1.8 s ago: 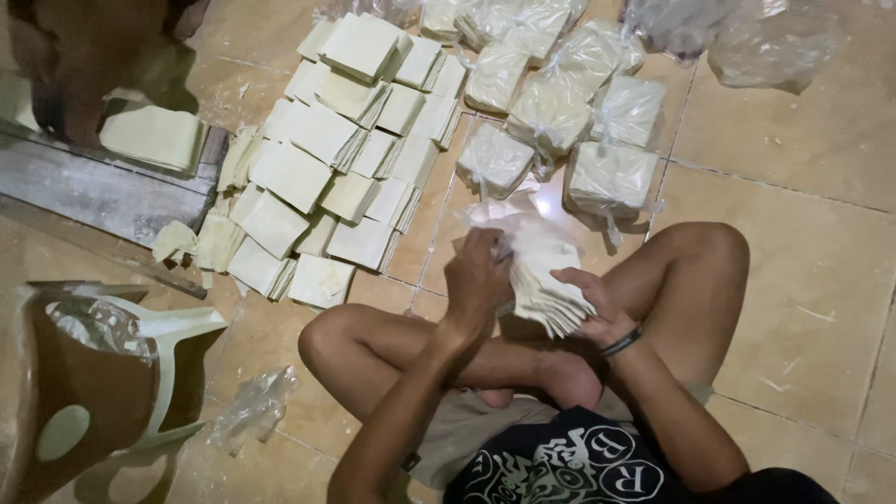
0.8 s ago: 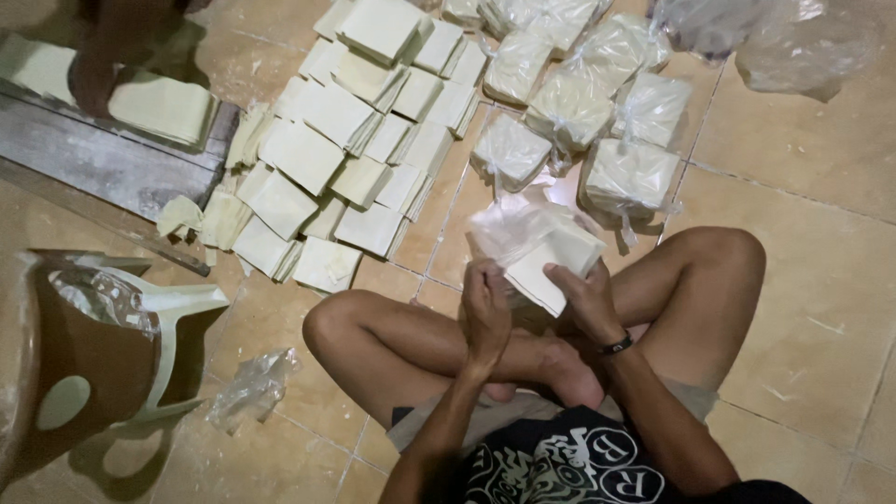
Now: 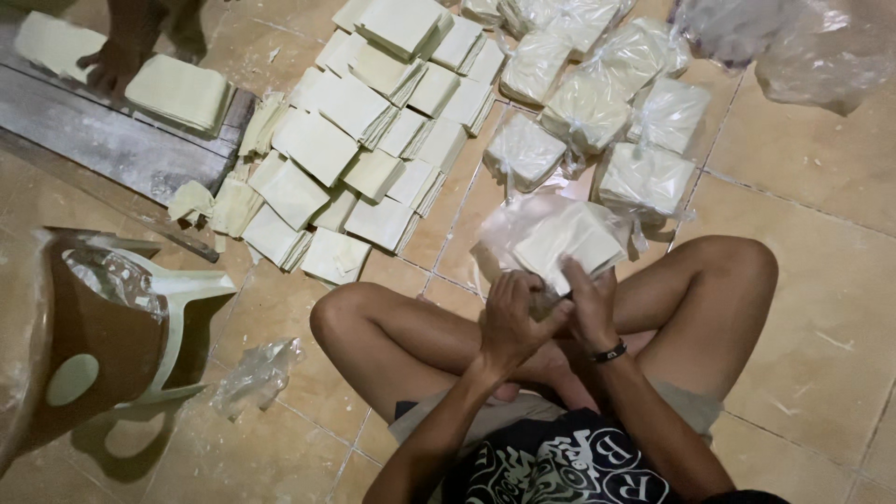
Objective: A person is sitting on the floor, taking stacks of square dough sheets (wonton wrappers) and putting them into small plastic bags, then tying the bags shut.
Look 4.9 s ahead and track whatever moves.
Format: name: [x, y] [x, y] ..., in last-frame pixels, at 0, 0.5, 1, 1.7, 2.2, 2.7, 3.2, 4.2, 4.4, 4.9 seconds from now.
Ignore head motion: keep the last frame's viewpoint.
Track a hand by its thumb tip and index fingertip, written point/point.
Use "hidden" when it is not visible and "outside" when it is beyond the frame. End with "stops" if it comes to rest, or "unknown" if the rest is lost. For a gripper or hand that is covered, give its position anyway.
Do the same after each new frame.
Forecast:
stack of square dough sheets: [567, 246] [579, 242] [530, 272] [580, 238] [565, 235] [532, 229] [526, 241] [533, 234] stops
small clear plastic bag: [539, 238] [553, 237] [524, 266] [582, 254] [573, 250] [537, 241] [527, 253] [536, 246] stops
left hand: [572, 312]/[542, 299] [580, 336]/[563, 340] [596, 265]/[592, 258] [598, 317]/[547, 276] [577, 340]/[573, 335] [523, 310]/[526, 301] [537, 334]/[530, 337] [532, 251]/[542, 247] [522, 248]/[529, 238] [533, 257]/[540, 255]
right hand: [561, 267]/[578, 254] [575, 259]/[585, 243] [545, 288]/[558, 258] [585, 245]/[542, 272] [564, 224]/[570, 239] [536, 254]/[542, 237] [534, 258]/[527, 231] [574, 306]/[573, 283] [594, 299]/[601, 290] [606, 260]/[611, 264]

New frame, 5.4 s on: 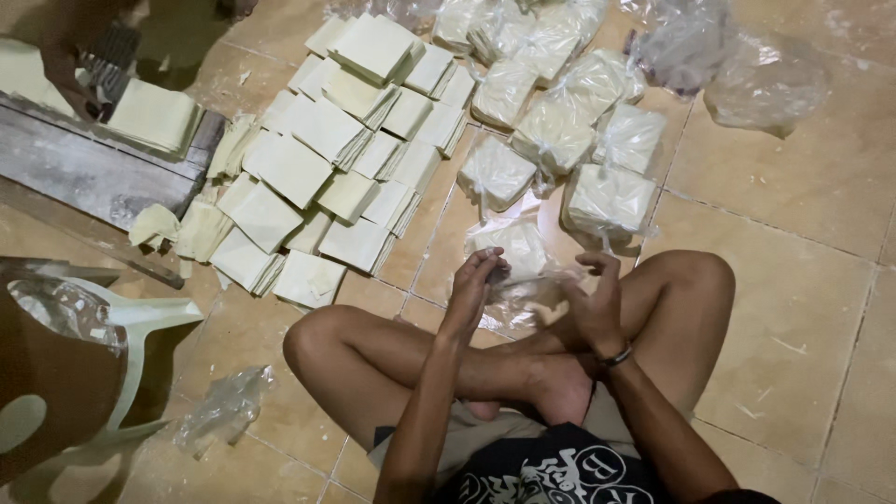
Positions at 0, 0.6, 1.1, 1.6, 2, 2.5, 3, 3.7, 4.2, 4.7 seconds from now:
stack of square dough sheets: [514, 253] [510, 256] [505, 253] [511, 254] [512, 256] [514, 257] [516, 272] [515, 280] [519, 264] [510, 262]
small clear plastic bag: [519, 265] [514, 264] [505, 258] [512, 261] [512, 260] [514, 261] [516, 272] [514, 284] [519, 264] [511, 267]
left hand: [494, 264]/[501, 256] [500, 292]/[486, 300] [501, 320]/[490, 324] [505, 252]/[509, 250] [488, 276]/[496, 278] [475, 292]/[466, 304] [484, 290]/[467, 284] [477, 320]/[468, 321] [487, 262]/[496, 271] [513, 292]/[518, 300]
right hand: [567, 278]/[584, 265] [570, 288]/[573, 293] [544, 267]/[536, 247] [522, 289]/[521, 264] [561, 272]/[553, 284] [557, 283]/[558, 288] [552, 281]/[552, 246] [551, 301]/[549, 295] [566, 253]/[560, 246] [530, 288]/[518, 286]

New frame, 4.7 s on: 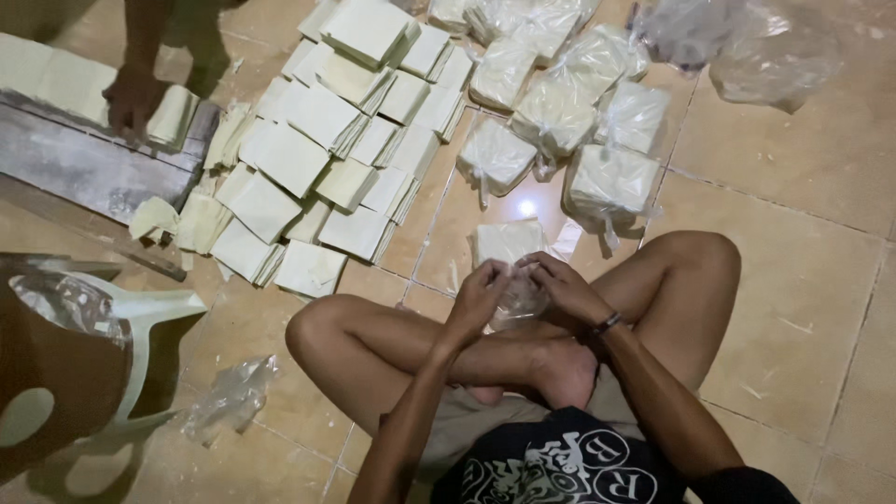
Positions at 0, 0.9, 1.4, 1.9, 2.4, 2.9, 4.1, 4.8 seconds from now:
left hand: [513, 278]/[519, 286] [506, 251]/[513, 236] [513, 260]/[507, 249] [521, 253]/[523, 245] [519, 250]/[528, 245] [516, 250]/[523, 248] [514, 257]/[519, 259] [521, 319]/[514, 314]
right hand: [531, 274]/[519, 272] [531, 250]/[515, 245] [520, 257]/[523, 252] [521, 252]/[521, 240] [522, 251]/[525, 253] [517, 270]/[519, 260] [526, 263]/[523, 262] [533, 240]/[531, 236]

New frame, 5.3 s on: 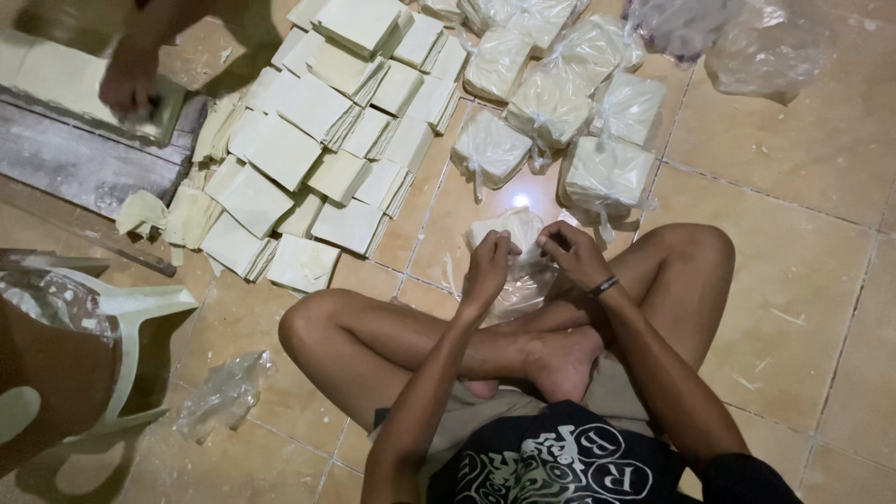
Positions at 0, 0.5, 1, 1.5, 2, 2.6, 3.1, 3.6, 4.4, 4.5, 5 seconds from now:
left hand: [508, 242]/[522, 257] [523, 261]/[525, 254] [524, 248]/[525, 250] [521, 248]/[520, 250] [522, 249]/[519, 251] [518, 254]/[516, 259] [527, 270]/[525, 267] [536, 289]/[536, 279] [523, 267]/[517, 266] [523, 266]/[516, 266] [517, 262]/[509, 266]
right hand: [540, 246]/[541, 245] [512, 237]/[510, 234] [520, 251]/[519, 245] [524, 243]/[520, 243] [537, 257]/[529, 246] [524, 261]/[526, 259] [531, 259]/[523, 268] [521, 260]/[522, 261] [519, 257]/[519, 254] [519, 260]/[518, 255] [533, 257]/[527, 253]

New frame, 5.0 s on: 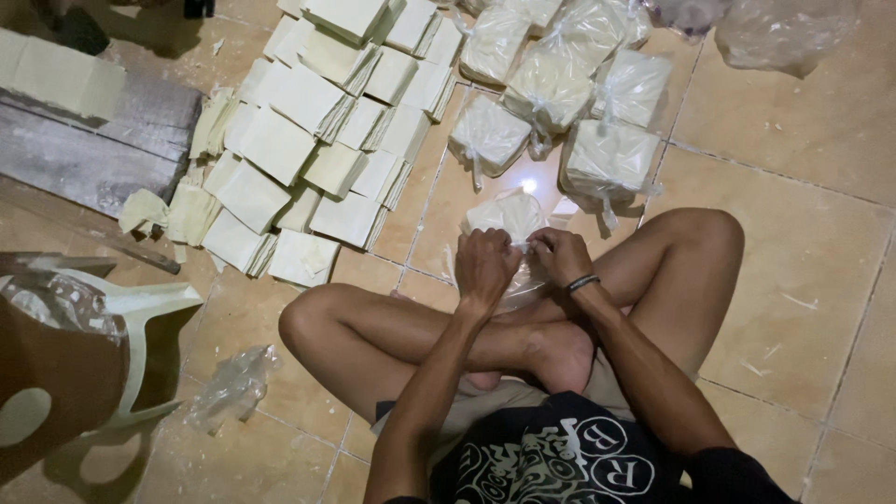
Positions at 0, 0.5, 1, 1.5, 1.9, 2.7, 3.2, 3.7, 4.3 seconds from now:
stack of square dough sheets: [504, 221] [505, 221] [498, 220] [497, 145] [483, 119] [495, 124] stops
small clear plastic bag: [505, 224] [505, 223] [498, 220] [497, 145] [483, 119] [495, 124] stops
small clear plastic bag: [521, 283] [521, 283] [521, 283] [521, 283] [508, 251] [504, 242] [509, 252] [522, 233] [525, 263]
left hand: [516, 253]/[508, 257] [508, 244]/[474, 237] [501, 248]/[480, 227] [510, 241]/[483, 217] [492, 262]/[482, 250] [505, 253]/[476, 218] [511, 255]/[499, 222] [516, 251]/[508, 237] [536, 261]/[525, 260]
right hand: [533, 247]/[527, 242] [524, 223]/[546, 218] [495, 222]/[513, 219] [516, 162]/[525, 128] [489, 133]/[525, 132] [534, 221]/[538, 204] [527, 225]/[525, 216] [561, 193]/[562, 189] [534, 205]/[541, 222]

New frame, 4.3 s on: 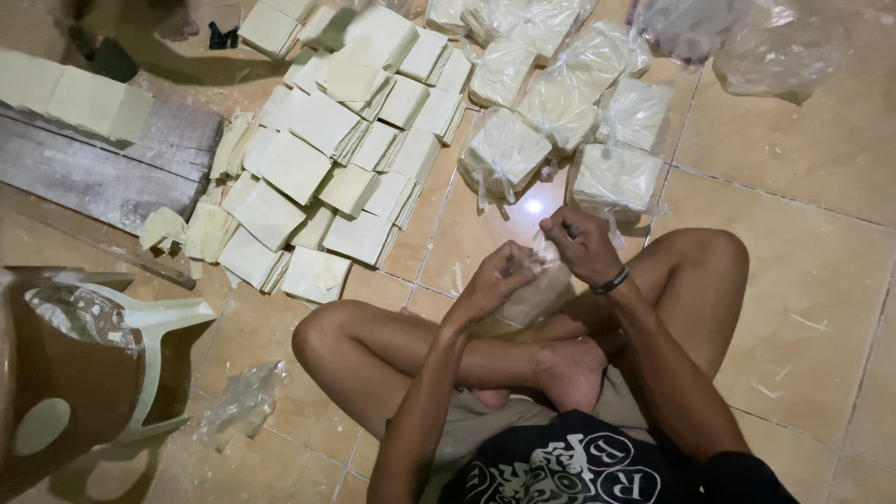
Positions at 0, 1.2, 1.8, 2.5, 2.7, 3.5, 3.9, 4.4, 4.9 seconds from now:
small clear plastic bag: [535, 280] [516, 268] [527, 269] [524, 262] [524, 259] [520, 270] [535, 256] [523, 264] [512, 269]
left hand: [545, 279]/[533, 278] [533, 251]/[518, 257] [536, 258]/[532, 261] [524, 253]/[520, 259] [512, 247]/[514, 255] [520, 250]/[502, 248] [503, 260]/[494, 254] [499, 269]/[503, 262] [500, 250]/[499, 261]
right hand: [541, 225]/[548, 242] [536, 253]/[534, 248] [546, 245]/[546, 249] [550, 241]/[547, 243] [550, 241]/[549, 239] [542, 248]/[541, 249] [594, 213]/[591, 219] [540, 235]/[538, 234] [528, 272]/[515, 257]

